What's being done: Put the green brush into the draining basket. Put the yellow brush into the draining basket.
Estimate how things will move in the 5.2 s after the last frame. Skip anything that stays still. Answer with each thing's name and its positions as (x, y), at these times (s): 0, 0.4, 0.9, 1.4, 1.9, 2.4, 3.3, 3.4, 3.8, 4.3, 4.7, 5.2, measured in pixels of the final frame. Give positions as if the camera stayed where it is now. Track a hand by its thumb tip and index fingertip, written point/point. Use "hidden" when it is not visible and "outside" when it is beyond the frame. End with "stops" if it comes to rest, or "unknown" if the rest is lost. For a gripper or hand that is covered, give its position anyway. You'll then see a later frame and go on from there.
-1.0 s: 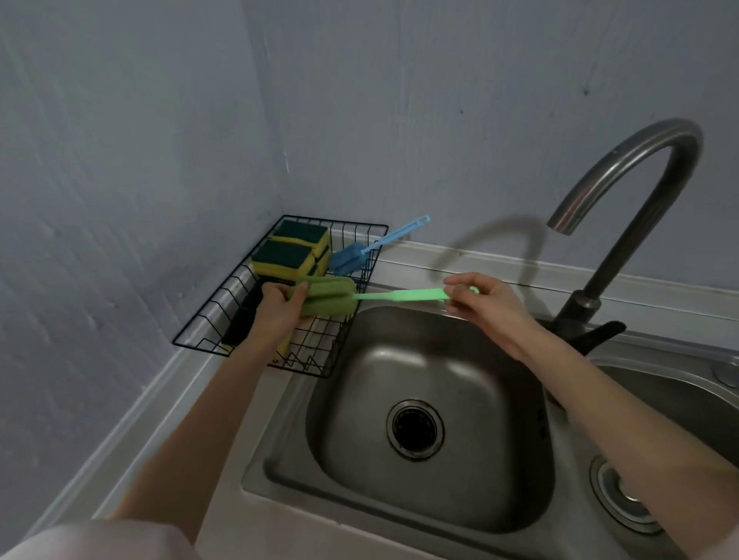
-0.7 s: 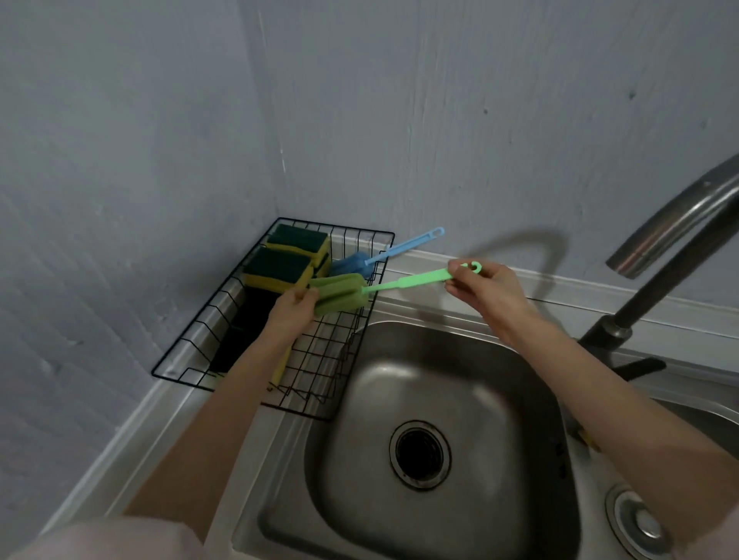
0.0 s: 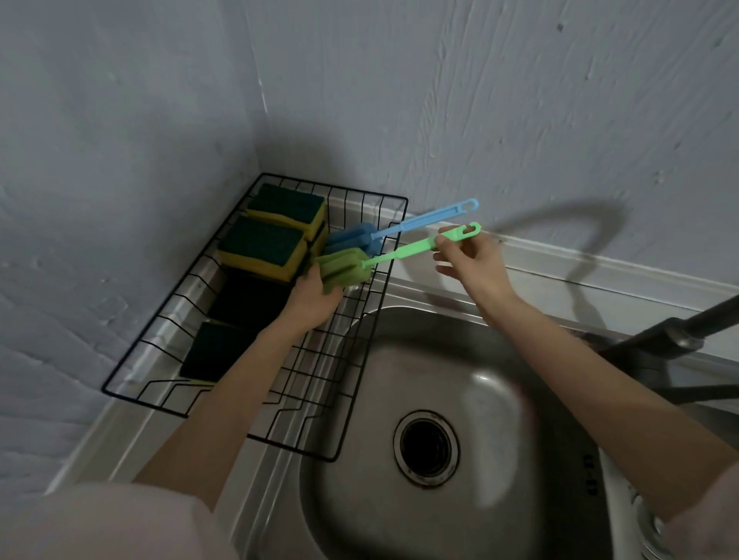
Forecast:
yellow sponge brush: hidden hidden hidden hidden hidden outside (703, 479) (699, 473) (715, 475) (657, 475) (527, 457) (429, 378)
left hand: (341, 283)/(320, 255) (338, 295)/(315, 261) (345, 291)/(317, 253) (346, 292)/(301, 263) (377, 304)/(380, 309) (586, 411)/(571, 373) (687, 481)/(654, 409) (680, 474)/(652, 411) (656, 463)/(645, 428) (546, 434)/(535, 397) (401, 405)/(392, 367) (301, 351)/(289, 310)
right hand: (438, 239)/(437, 233) (434, 267)/(450, 244) (428, 261)/(448, 234) (422, 259)/(431, 243) (471, 313)/(460, 288) (658, 404)/(627, 383) (670, 452)/(663, 465) (664, 449)/(644, 453) (662, 449)/(676, 461) (650, 436)/(665, 457) (572, 405)/(575, 417) (508, 326)/(512, 336)

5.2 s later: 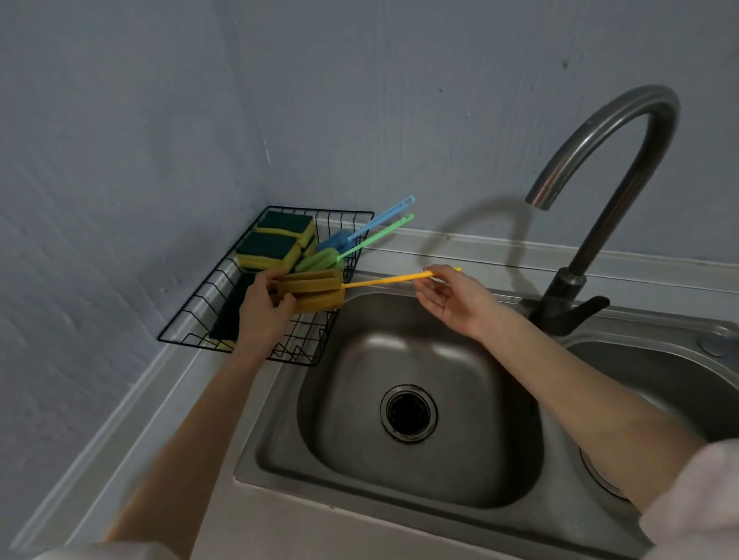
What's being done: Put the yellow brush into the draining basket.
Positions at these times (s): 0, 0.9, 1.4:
yellow sponge brush: (364, 283) (353, 259) (356, 259)
left hand: (289, 289)/(282, 268) (319, 279)/(323, 264) (317, 267)/(321, 251)
right hand: (425, 265)/(424, 266) (389, 238)/(386, 243) (385, 258)/(389, 258)

